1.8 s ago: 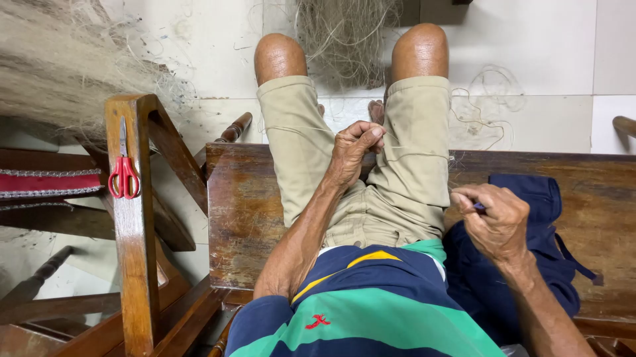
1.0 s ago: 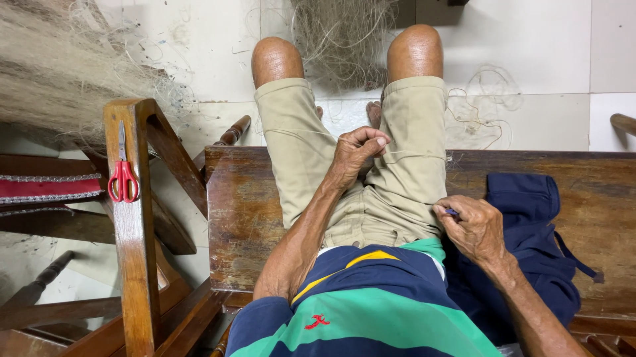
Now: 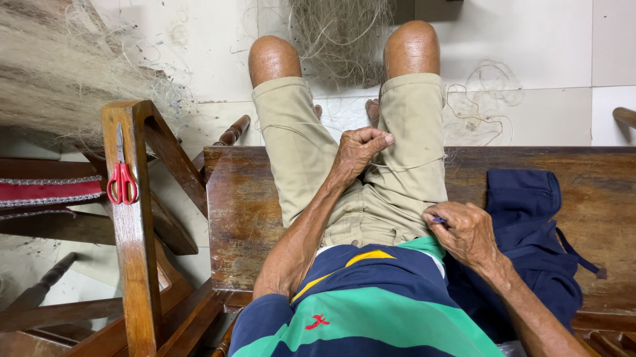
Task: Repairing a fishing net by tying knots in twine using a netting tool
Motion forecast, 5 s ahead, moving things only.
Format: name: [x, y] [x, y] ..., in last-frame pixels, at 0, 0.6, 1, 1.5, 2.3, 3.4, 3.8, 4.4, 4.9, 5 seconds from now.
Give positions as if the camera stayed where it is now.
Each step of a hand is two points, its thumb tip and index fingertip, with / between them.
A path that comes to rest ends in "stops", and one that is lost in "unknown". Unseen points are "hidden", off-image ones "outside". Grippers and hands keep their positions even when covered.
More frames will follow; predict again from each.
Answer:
blue netting needle: [438, 220] [440, 222] [441, 227] [458, 224] [461, 219] [469, 214] [487, 191] [482, 184] [427, 172] [413, 164]
thin pale net twine: [392, 149] [393, 148] [391, 145] [386, 143] [386, 140] [383, 142] [378, 158] [374, 158] stops
left hand: [391, 138]/[390, 137] [392, 138]/[391, 139] [391, 135]/[388, 138] [386, 134]/[384, 139] [373, 125]/[386, 133] [383, 131]/[382, 135] [344, 127]/[365, 126] [339, 126]/[359, 126] stops
right hand: [426, 216]/[427, 217] [427, 216]/[426, 217] [428, 223]/[427, 221] [440, 215]/[442, 218] [444, 210]/[445, 215] [453, 203]/[452, 208] [469, 180]/[468, 170] [459, 168]/[474, 148] [405, 171]/[407, 153] [394, 168]/[396, 152]

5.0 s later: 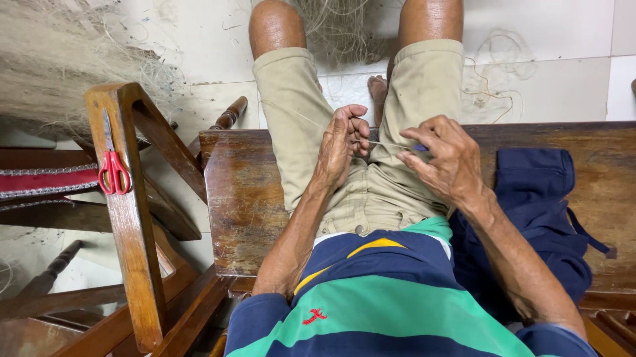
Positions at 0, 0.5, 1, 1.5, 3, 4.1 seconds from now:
blue netting needle: [421, 148] [400, 148] [405, 146] [404, 139] [399, 143] [393, 142]
thin pale net twine: [378, 143] [369, 149] [375, 147] [376, 146] [361, 140] [359, 143]
left hand: [339, 112]/[363, 110] [333, 122]/[361, 120] [367, 135]/[366, 126] [375, 142]/[374, 141] [338, 130]/[343, 123] [351, 136]/[351, 132]
right hand: [401, 152]/[404, 135] [383, 155]/[387, 149] [386, 146]/[389, 149] [385, 143]/[388, 142] [373, 155]/[375, 148] [368, 152]/[366, 150]

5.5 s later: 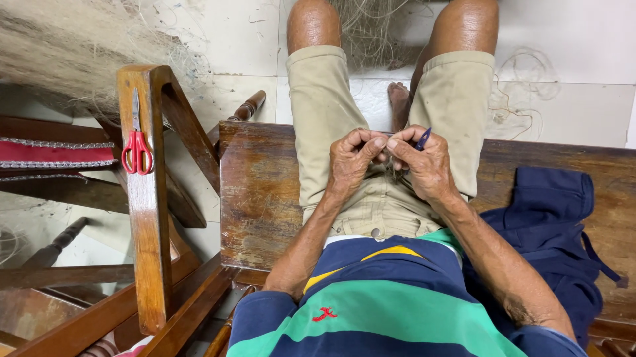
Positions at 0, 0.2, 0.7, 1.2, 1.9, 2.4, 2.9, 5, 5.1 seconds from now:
blue netting needle: [422, 140] [424, 136] [415, 137] [434, 141] [396, 136] [383, 143] [381, 146] hidden hidden
thin pale net twine: [389, 155] [391, 158] [385, 152] [385, 160] [383, 164] [383, 164] [376, 155] [354, 156] [352, 157]
left hand: [384, 140]/[384, 138] [386, 142]/[386, 141] [377, 139]/[381, 135] [375, 140]/[379, 134] [374, 142]/[379, 134] [374, 141]/[380, 132] [373, 139]/[377, 131] [335, 142]/[339, 135] [332, 143]/[337, 137]
right hand: [387, 141]/[390, 144] [390, 136]/[392, 141] [380, 137]/[382, 145] [399, 140]/[398, 134] [392, 143]/[392, 136] [388, 142]/[387, 145] [368, 157]/[376, 135] unknown

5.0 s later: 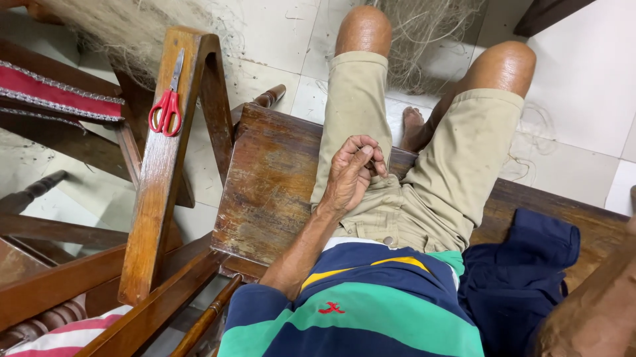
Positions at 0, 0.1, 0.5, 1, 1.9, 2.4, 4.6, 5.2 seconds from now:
blue netting needle: hidden hidden hidden [421, 161] [407, 166] [495, 179] hidden [614, 112]
thin pale net twine: [384, 166] [382, 165] [369, 161] [352, 158] [352, 152] [420, 165] [419, 172] [411, 173]
left hand: [369, 148]/[373, 143] [367, 149]/[371, 143] [361, 147]/[362, 143] [346, 139]/[348, 136] [341, 135]/[344, 131] [395, 151]/[394, 150] [391, 145]/[392, 138] [394, 148]/[392, 149]

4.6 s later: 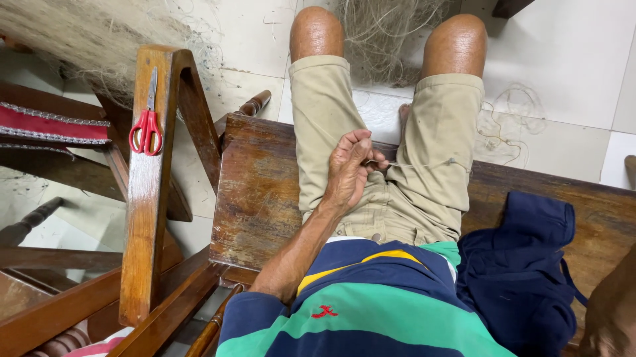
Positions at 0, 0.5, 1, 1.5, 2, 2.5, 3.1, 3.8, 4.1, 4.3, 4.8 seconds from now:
blue netting needle: hidden [578, 87] [416, 109] [410, 104] [427, 136] [427, 137] [409, 143] [403, 144] [401, 146] [403, 145] [400, 151]
thin pale net twine: [397, 166] [389, 167] [380, 174] [381, 174] [382, 171] [383, 170] [378, 165] [372, 168] [371, 168] [371, 168] [369, 153]
left hand: [366, 142]/[368, 134] [369, 145]/[368, 145] [369, 149]/[370, 150] [368, 150]/[368, 152] [366, 146]/[366, 149] [364, 146]/[364, 148] [372, 148]/[374, 152] [369, 147]/[369, 149] [368, 146]/[369, 148] [364, 144]/[365, 146] [354, 146]/[356, 145]

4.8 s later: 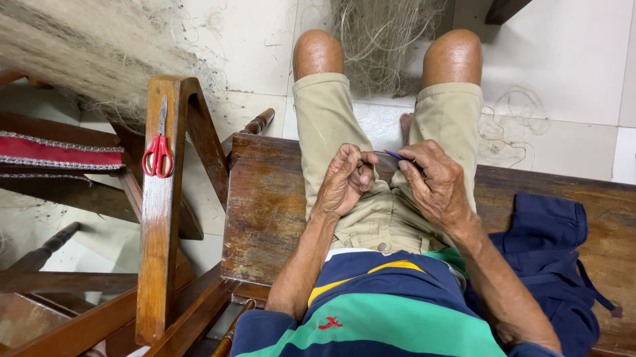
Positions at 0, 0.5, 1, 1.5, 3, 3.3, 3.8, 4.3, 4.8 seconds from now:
blue netting needle: [399, 158] [410, 155] [389, 166] [385, 173] [391, 183] [382, 190] [384, 196] [394, 211] [444, 219]
thin pale net twine: [370, 162] [373, 168] [375, 172] [372, 173] [379, 177] [377, 176] [380, 177] [386, 172] [385, 173]
left hand: [355, 155]/[357, 155] [357, 158]/[360, 158] [354, 156]/[357, 157] [355, 157]/[358, 159] [367, 155]/[370, 158] [367, 155]/[370, 158] [372, 160]/[371, 163] [366, 157]/[366, 159] [371, 164]/[372, 166]
right hand: [401, 159]/[398, 153] [403, 147]/[398, 152] [396, 152]/[396, 158] [395, 168]/[391, 166] [389, 193]/[400, 175] [384, 190]/[383, 180] [390, 193]/[380, 186] [383, 240]/[378, 237] [459, 217]/[448, 215]

